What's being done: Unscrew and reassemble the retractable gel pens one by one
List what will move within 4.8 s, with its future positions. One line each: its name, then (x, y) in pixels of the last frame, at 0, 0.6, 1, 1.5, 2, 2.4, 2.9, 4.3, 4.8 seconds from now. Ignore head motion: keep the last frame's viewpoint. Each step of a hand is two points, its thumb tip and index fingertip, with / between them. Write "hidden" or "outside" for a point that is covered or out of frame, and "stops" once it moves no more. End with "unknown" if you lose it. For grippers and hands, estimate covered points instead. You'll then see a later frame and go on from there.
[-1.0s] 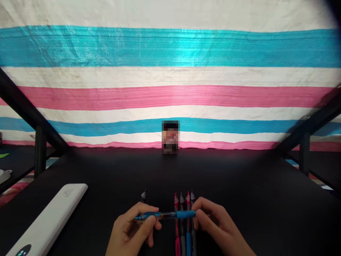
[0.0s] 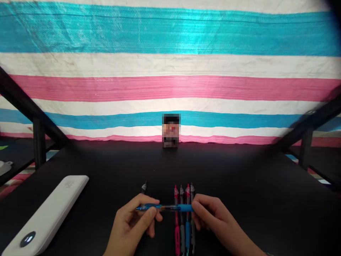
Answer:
blue gel pen: (168, 208) (168, 206) (164, 196) (166, 197) (170, 208) (170, 209) (166, 204) stops
left hand: (156, 204)/(159, 205) (156, 203)/(159, 205) (143, 192)/(147, 194) (146, 194)/(149, 197) (159, 202)/(160, 206) (160, 204)/(160, 208) (157, 199)/(158, 204) (158, 201)/(160, 205) (156, 197)/(157, 198)
right hand: (190, 200)/(197, 222) (189, 200)/(190, 210) (201, 193)/(202, 197) (202, 194)/(203, 197) (191, 210)/(190, 211) (192, 209)/(190, 214) (192, 207)/(189, 206) (190, 210)/(191, 220) (187, 215)/(197, 235)

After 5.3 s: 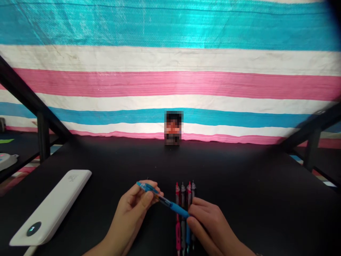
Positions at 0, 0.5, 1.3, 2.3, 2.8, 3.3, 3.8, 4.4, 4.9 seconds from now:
blue gel pen: (165, 201) (152, 215) (151, 219) (135, 210) (135, 217) (147, 191) stops
pink gel pen: (178, 218) (178, 218) (178, 218) (178, 218) (178, 218) (177, 216) (171, 224) (169, 213) (169, 211)
left hand: (152, 189)/(155, 184) (150, 186)/(148, 173) (152, 187)/(149, 177) (150, 183)/(151, 171) (146, 191)/(153, 180) (165, 219)/(185, 217) (169, 217)/(178, 222) (164, 213)/(173, 208) (168, 214)/(171, 208)
right hand: (187, 215)/(196, 235) (190, 211)/(189, 224) (190, 212)/(190, 225) (191, 214)/(189, 225) (190, 213)/(190, 223) (201, 200)/(197, 208) (199, 200)/(196, 211) (183, 215)/(183, 222) (187, 209)/(185, 212)

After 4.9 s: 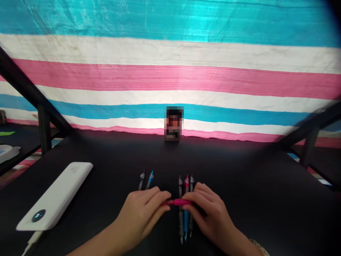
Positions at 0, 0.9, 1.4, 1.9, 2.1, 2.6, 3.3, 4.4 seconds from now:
pink gel pen: (168, 203) (169, 193) (169, 192) (169, 192) (169, 193) (169, 192) (174, 187) (169, 196)
left hand: (168, 204)/(170, 199) (158, 192)/(159, 192) (157, 190)/(159, 191) (157, 190)/(159, 191) (156, 191)/(158, 192) (157, 190)/(158, 192) (149, 179)/(151, 189) (159, 192)/(161, 196)
right hand: (186, 201)/(183, 203) (189, 194)/(192, 206) (191, 190)/(194, 206) (189, 191)/(191, 201) (189, 190)/(193, 205) (189, 190)/(188, 200) (207, 189)/(208, 189) (191, 194)/(191, 204)

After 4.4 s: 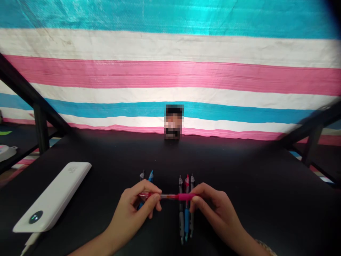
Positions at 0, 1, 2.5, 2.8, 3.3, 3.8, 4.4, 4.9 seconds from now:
left hand: (159, 193)/(161, 196) (163, 199)/(163, 199) stops
right hand: (191, 194)/(191, 205) (188, 202)/(184, 205) (185, 206)/(184, 203) (188, 209)/(184, 207) (187, 207)/(182, 203) (186, 207)/(184, 203) (186, 208)/(187, 212) (188, 208)/(185, 209)

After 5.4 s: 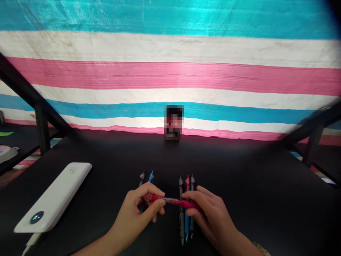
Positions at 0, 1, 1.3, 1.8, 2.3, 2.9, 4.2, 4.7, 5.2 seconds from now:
pink gel pen: (173, 201) (174, 206) (174, 206) (174, 206) (174, 204) (173, 202) (157, 205) (158, 211) (157, 211)
left hand: (164, 197)/(163, 199) (167, 204)/(165, 205) (167, 205)/(165, 205) (167, 205)/(166, 206) (166, 202)/(166, 202) (165, 200)/(165, 202) (153, 181)/(151, 168) (157, 184)/(155, 173) (157, 183)/(155, 173)
right hand: (187, 209)/(184, 202) (188, 213)/(186, 214) (188, 207)/(187, 211) (188, 207)/(187, 213) (188, 206)/(189, 210) (189, 203)/(189, 213) (192, 208)/(184, 208) (191, 207)/(185, 215) (191, 205)/(186, 213)

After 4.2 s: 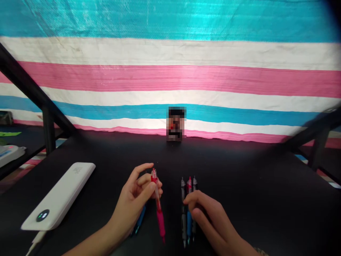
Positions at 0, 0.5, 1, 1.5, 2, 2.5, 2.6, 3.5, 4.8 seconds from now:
blue gel pen: (141, 217) (141, 217) (141, 217) (141, 217) (141, 217) (141, 217) (141, 217) (132, 227) (141, 178)
pink gel pen: (159, 206) (160, 212) (160, 211) (158, 207) (149, 206) (153, 209) (153, 207) (137, 222) (150, 182)
black gel pen with gray grip: (184, 211) (184, 211) (184, 211) (184, 211) (184, 211) (184, 211) (184, 211) (184, 211) (170, 202)
left hand: (155, 181)/(154, 169) (159, 185)/(157, 174) (159, 184)/(158, 174) (161, 185)/(159, 172) (155, 187)/(158, 173) (153, 186)/(157, 172) (157, 197)/(166, 177) (153, 191)/(168, 179) (164, 200)/(169, 197)
right hand: (194, 209)/(186, 209) (193, 209)/(187, 216) (193, 207)/(187, 214) (192, 208)/(188, 216) (193, 207)/(189, 216) (193, 206)/(189, 217) (192, 206)/(189, 216) (194, 204)/(193, 217) (185, 204)/(185, 211)

